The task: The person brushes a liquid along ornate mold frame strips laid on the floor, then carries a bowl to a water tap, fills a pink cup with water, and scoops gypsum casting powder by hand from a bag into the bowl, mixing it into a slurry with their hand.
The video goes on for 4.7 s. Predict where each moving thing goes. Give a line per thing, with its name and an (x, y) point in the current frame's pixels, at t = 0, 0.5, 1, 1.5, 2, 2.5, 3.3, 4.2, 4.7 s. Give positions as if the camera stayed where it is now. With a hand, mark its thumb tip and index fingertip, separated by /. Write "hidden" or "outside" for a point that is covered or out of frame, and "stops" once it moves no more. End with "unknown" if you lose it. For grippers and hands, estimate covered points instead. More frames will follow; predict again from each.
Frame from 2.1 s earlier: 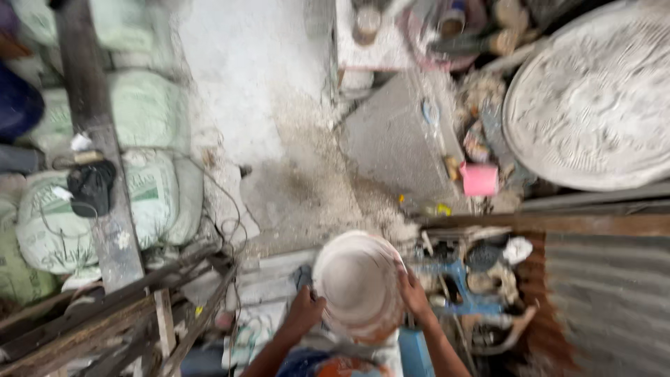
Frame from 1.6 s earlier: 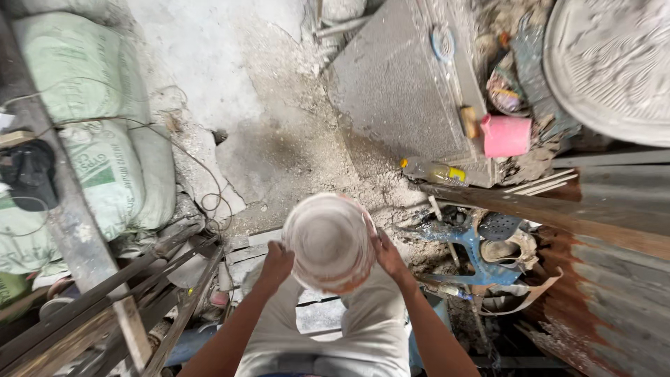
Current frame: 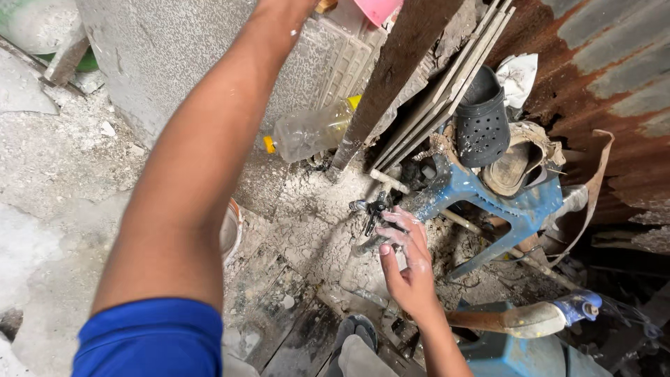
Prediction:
pink plastic cup with handle: hidden (174, 216) (341, 205) (341, 205) (341, 212) (339, 211) (333, 203) (330, 201) (330, 199)
metal water tap handle: (375, 209) (375, 209) (366, 193) (366, 195) (367, 197) stops
right hand: (386, 245)/(380, 233) (366, 218)/(379, 192) (364, 197)/(365, 183) (369, 195)/(366, 185) (371, 198)/(368, 191) (373, 200)/(367, 183) (377, 207)/(367, 195) (377, 208)/(369, 197) (378, 209)/(370, 199)

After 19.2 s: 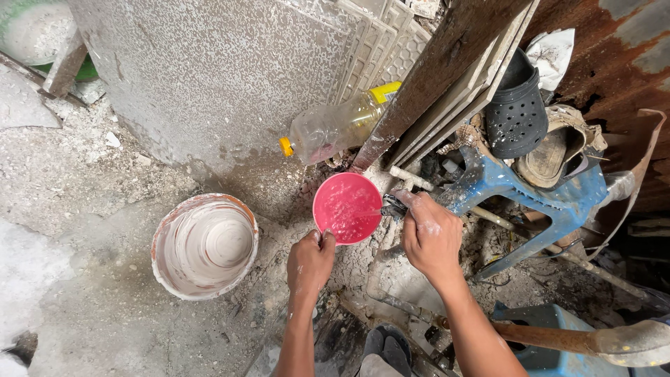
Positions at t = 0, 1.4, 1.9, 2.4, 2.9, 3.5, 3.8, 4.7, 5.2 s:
pink plastic cup with handle: (348, 208) (347, 207) (322, 216) (237, 241) (175, 287) (119, 291) (165, 256) (366, 213) (361, 207)
metal water tap handle: (395, 202) (400, 210) (424, 211) (424, 211) (424, 211) (424, 211) (424, 211) (400, 196) (395, 196)
left hand: (329, 232)/(326, 243) (328, 234)/(327, 247) (307, 247)/(302, 258) (235, 276)/(238, 290) (197, 310)/(185, 331) (169, 310)/(156, 322) (198, 286)/(184, 284) (359, 249)/(352, 251) (343, 243)/(344, 247)
right hand: (412, 212)/(403, 197) (424, 220)/(408, 233) (429, 253)/(422, 268) (287, 255)/(284, 248) (266, 248)/(260, 249) (275, 243)/(271, 238) (310, 224)/(296, 220) (390, 188)/(396, 180) (393, 196)/(392, 187)

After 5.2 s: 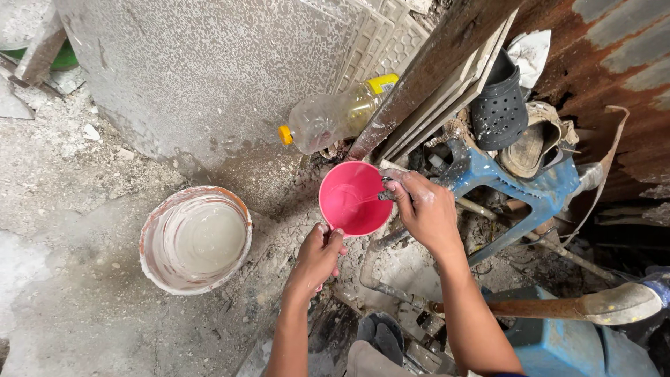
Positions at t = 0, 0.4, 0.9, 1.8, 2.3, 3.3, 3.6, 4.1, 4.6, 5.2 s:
pink plastic cup with handle: (356, 198) (356, 200) (357, 202) (358, 206) (358, 205) (353, 207) (353, 209) (340, 209) stops
left hand: (339, 233)/(339, 238) (339, 231)/(338, 239) (339, 230)/(340, 238) (337, 232)/(338, 239) (336, 231)/(339, 242) (333, 232)/(333, 247) (332, 233)/(330, 249) (325, 233)/(327, 247) stops
right hand: (390, 184)/(389, 175) (391, 184)/(388, 175) (393, 185)/(391, 177) (405, 181)/(399, 170) (412, 190)/(396, 175) stops

